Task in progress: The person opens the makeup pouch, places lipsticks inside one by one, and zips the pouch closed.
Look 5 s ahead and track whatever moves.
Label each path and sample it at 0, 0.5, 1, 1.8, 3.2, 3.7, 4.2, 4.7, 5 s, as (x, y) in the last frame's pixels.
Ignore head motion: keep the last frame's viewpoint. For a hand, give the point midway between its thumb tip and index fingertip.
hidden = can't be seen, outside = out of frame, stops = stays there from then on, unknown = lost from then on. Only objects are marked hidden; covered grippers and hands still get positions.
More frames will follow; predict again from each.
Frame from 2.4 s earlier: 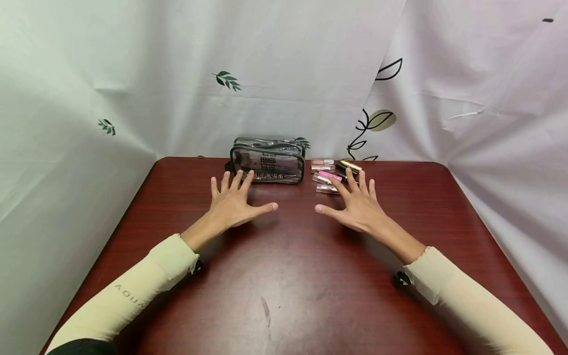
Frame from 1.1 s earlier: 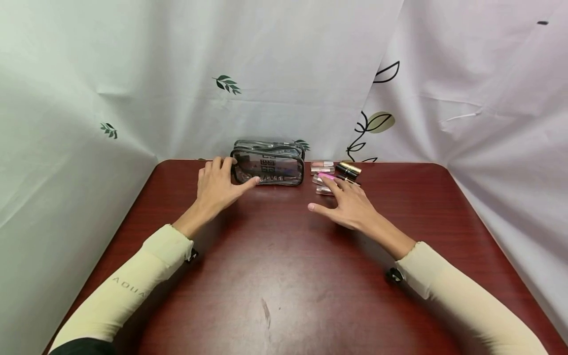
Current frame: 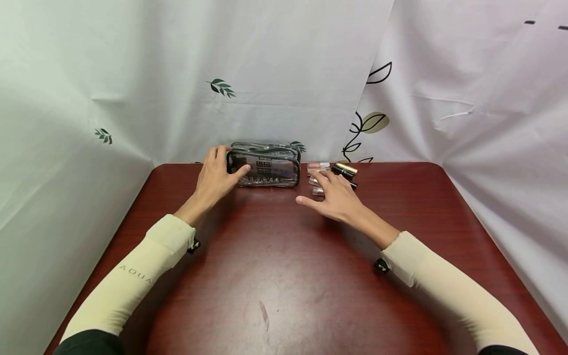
left hand: (233, 156) (232, 154) (227, 154) (225, 153) (220, 150) (221, 160) (223, 158) (226, 161) (225, 154)
right hand: (301, 183) (295, 179) (290, 167) (281, 156) (275, 152) stops

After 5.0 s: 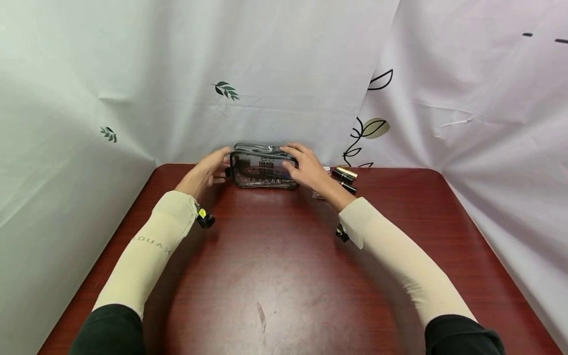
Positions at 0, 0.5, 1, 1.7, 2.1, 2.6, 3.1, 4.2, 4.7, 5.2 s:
left hand: (227, 155) (228, 156) (232, 157) (229, 151) (223, 149) (222, 149) (232, 149) (247, 152) stops

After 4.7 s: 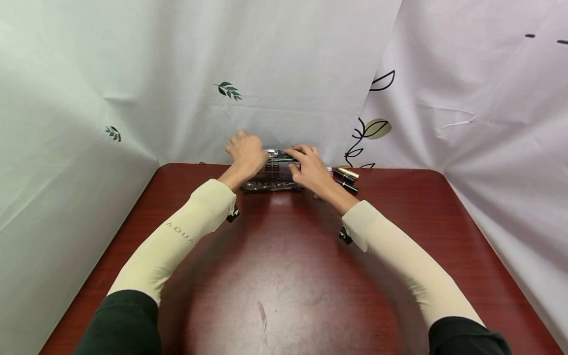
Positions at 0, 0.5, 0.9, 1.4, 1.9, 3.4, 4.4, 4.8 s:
left hand: (255, 153) (252, 151) (241, 152) stops
right hand: (282, 156) (283, 156) (283, 156) (283, 156) (281, 155) (250, 153) stops

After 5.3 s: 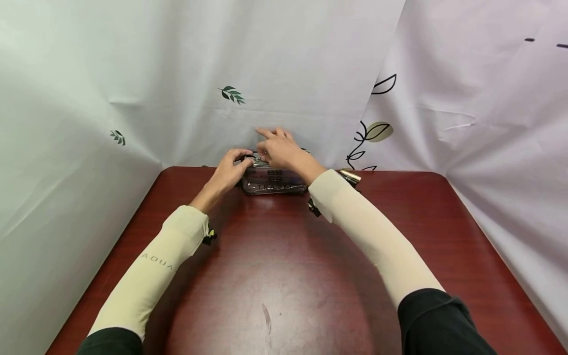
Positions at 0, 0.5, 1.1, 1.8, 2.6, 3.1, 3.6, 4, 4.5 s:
right hand: (258, 159) (256, 154) (269, 154) (285, 154) (298, 155) (305, 156) (312, 163) (314, 168) (311, 172)

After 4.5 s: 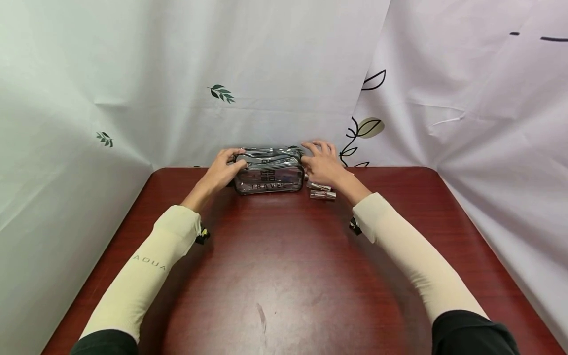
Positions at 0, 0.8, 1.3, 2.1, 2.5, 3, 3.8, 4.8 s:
right hand: (304, 169) (304, 170) (303, 171) (301, 175) (300, 175) (302, 177) (316, 189) (318, 194)

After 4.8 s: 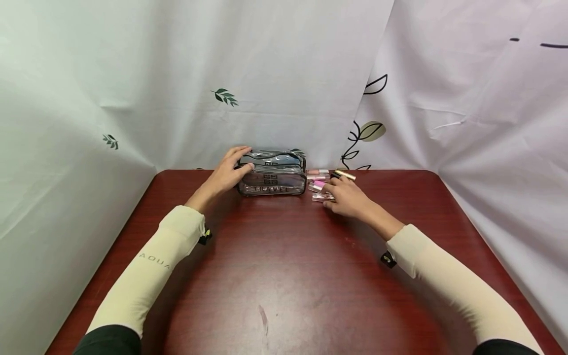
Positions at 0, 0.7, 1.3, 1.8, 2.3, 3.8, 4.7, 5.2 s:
right hand: (320, 197) (331, 200) (331, 200) (331, 196) (328, 192) (322, 190) (319, 191) (320, 184)

